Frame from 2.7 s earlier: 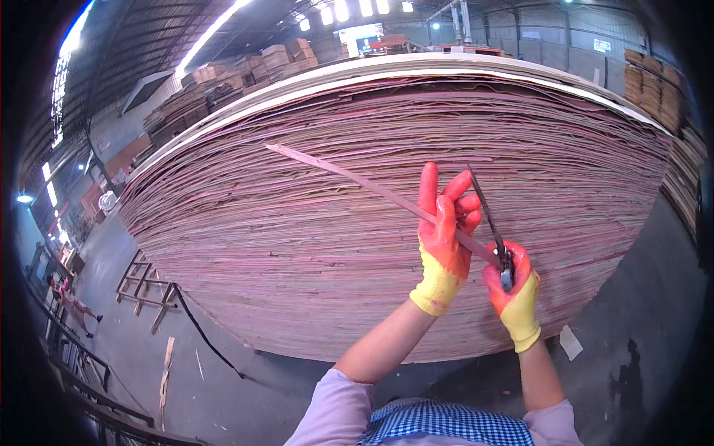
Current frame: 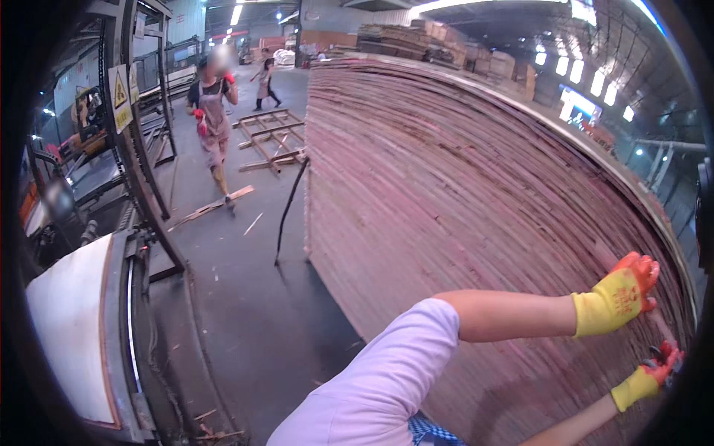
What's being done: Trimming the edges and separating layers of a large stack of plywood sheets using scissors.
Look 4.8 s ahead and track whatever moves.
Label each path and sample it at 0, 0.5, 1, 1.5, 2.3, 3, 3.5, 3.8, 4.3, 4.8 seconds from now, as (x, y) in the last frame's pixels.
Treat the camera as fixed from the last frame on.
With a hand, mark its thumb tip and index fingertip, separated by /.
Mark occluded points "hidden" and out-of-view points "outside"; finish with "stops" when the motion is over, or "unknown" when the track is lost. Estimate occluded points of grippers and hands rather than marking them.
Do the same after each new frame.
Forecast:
metal scissors: (666, 362) hidden hidden hidden (661, 292) (666, 303) hidden hidden hidden hidden
thin pink veneer strip: (636, 292) (648, 288) (660, 260) (652, 238) hidden hidden hidden hidden hidden hidden
left hand: (644, 304)/(646, 276) (623, 343)/(645, 323) (634, 291)/(661, 271) (633, 265)/(658, 249) (630, 242)/(650, 235) (632, 244)/(654, 237) (639, 245)/(659, 242) (635, 247)/(664, 244) (636, 248)/(663, 246) (601, 254)/(620, 235)

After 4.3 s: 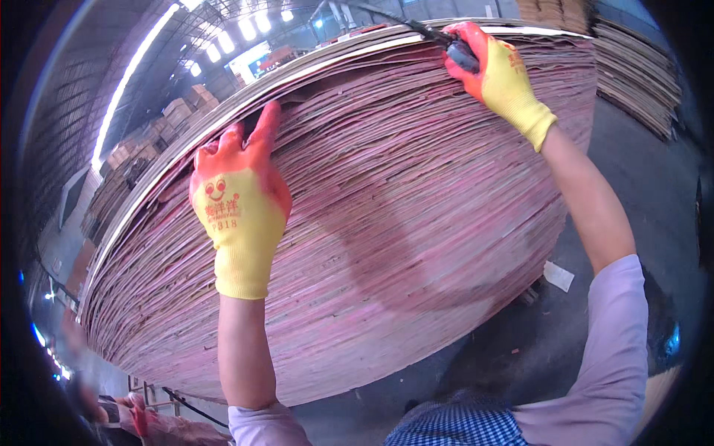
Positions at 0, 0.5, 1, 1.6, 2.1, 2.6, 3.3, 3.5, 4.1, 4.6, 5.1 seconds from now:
metal scissors: (431, 35) (481, 21) (532, 230) (427, 352) (383, 367) (397, 358) (392, 367) (388, 371) (387, 369) (380, 372) (391, 374)
left hand: (256, 167)/(274, 107) (232, 246)/(210, 215) (355, 386)/(344, 368) (378, 422)/(371, 413) (337, 428)/(330, 417) (256, 360)/(232, 340) (242, 350)/(222, 328) stops
right hand: (448, 62)/(450, 34) (478, 45)/(463, 30) (526, 244)/(513, 227) (429, 374)/(427, 360) (391, 389)/(388, 375) (395, 397)/(394, 365) (392, 383)/(380, 370) (393, 383)/(375, 372) (388, 384)/(373, 372) (386, 384)/(368, 378) (392, 391)/(373, 387)

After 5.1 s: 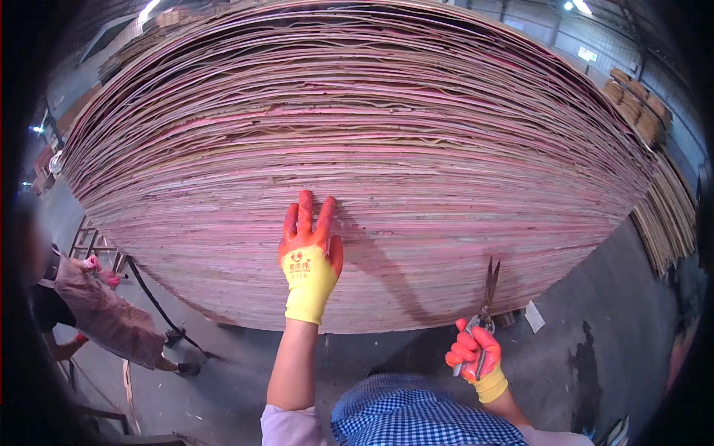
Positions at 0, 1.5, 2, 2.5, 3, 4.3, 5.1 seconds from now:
metal scissors: (485, 311) (386, 296) (296, 305) (298, 280) (301, 269) (203, 298) (194, 276)
left hand: (330, 242)/(332, 201) (297, 309)/(301, 268) (236, 299)/(247, 270) (172, 240)/(147, 206) (134, 194)/(109, 166) (108, 198)/(94, 173) (102, 188)/(94, 167)
right hand: (478, 330)/(461, 322) (365, 305)/(342, 272) (240, 331)/(260, 269) (279, 316)/(287, 287) (284, 308)/(292, 278) (195, 328)/(207, 311) (193, 312)/(203, 292)

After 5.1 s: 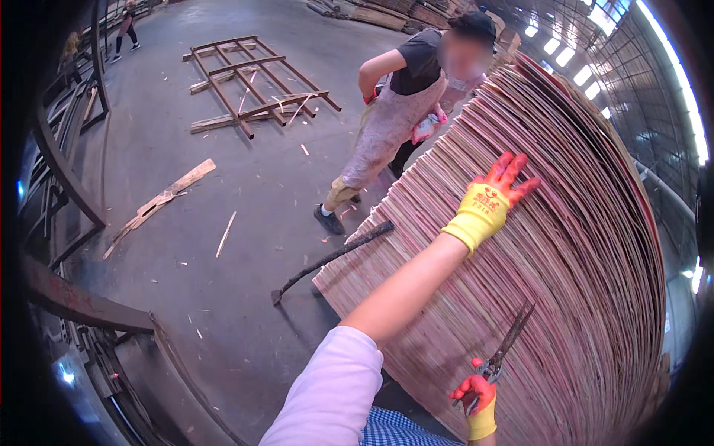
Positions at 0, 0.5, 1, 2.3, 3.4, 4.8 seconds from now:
metal scissors: (496, 359) (489, 374) (488, 421) outside outside outside
left hand: (508, 199)/(536, 183) (493, 195)/(526, 178) (407, 230)/(408, 206) (506, 347)/(529, 341) (524, 335)/(539, 328) (575, 404)/(600, 396)
right hand: (475, 382)/(478, 365) (467, 392)/(470, 375) (469, 428)/(470, 413) outside outside outside

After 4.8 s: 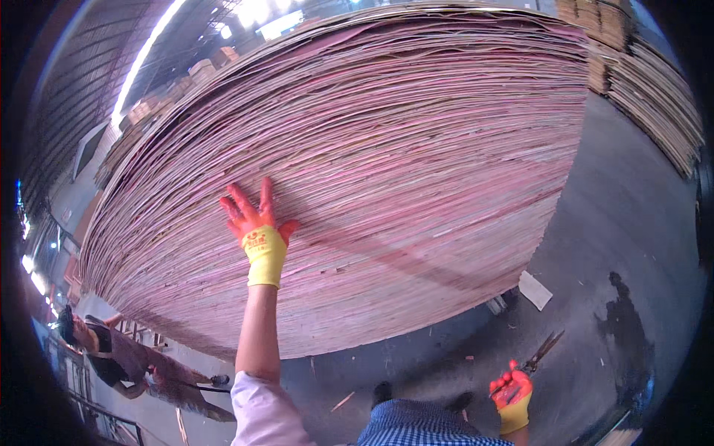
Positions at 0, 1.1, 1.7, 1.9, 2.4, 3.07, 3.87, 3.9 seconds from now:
metal scissors: (531, 363) (519, 351) (516, 362) (512, 366) (505, 374) (508, 377) (501, 380) (501, 380)
left hand: (288, 228)/(263, 181) (269, 236)/(243, 190) unknown
right hand: (517, 372)/(514, 362) (508, 363)/(501, 355) (506, 371)/(500, 363) (502, 375)/(497, 367) (495, 384)/(491, 378) (497, 388)/(493, 380) (491, 389)/(485, 384) (492, 389)/(486, 385)

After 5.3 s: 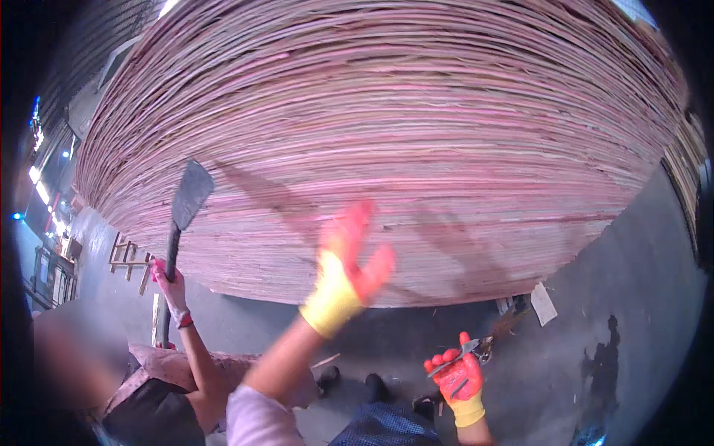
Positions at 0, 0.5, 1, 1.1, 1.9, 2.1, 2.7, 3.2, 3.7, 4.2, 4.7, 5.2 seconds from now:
metal scissors: (484, 343) (452, 328) (408, 326) (409, 336) (409, 357) (402, 361) (393, 338) (401, 301) (365, 299) (306, 314) (285, 321) (279, 325)
left hand: (382, 255)/(363, 212) (398, 340)/(386, 313) (362, 344)/(359, 325) (358, 350)/(355, 332) (362, 368)/(360, 347) (356, 368)/(354, 346) (338, 355)/(333, 328) (333, 333)/(322, 308) (317, 342)/(317, 323) (288, 353)/(300, 349) (285, 359)/(295, 366) (286, 375)/(293, 373)
right hand: (470, 357)/(462, 335) (415, 354)/(424, 321) (389, 359)/(384, 339) (394, 364)/(386, 349) (412, 376)/(384, 363) (400, 380)/(382, 358) (365, 367)/(373, 334) (378, 339)/(376, 300) (339, 322)/(345, 293) (277, 345)/(292, 313) (257, 355)/(268, 325) (264, 353)/(277, 339)

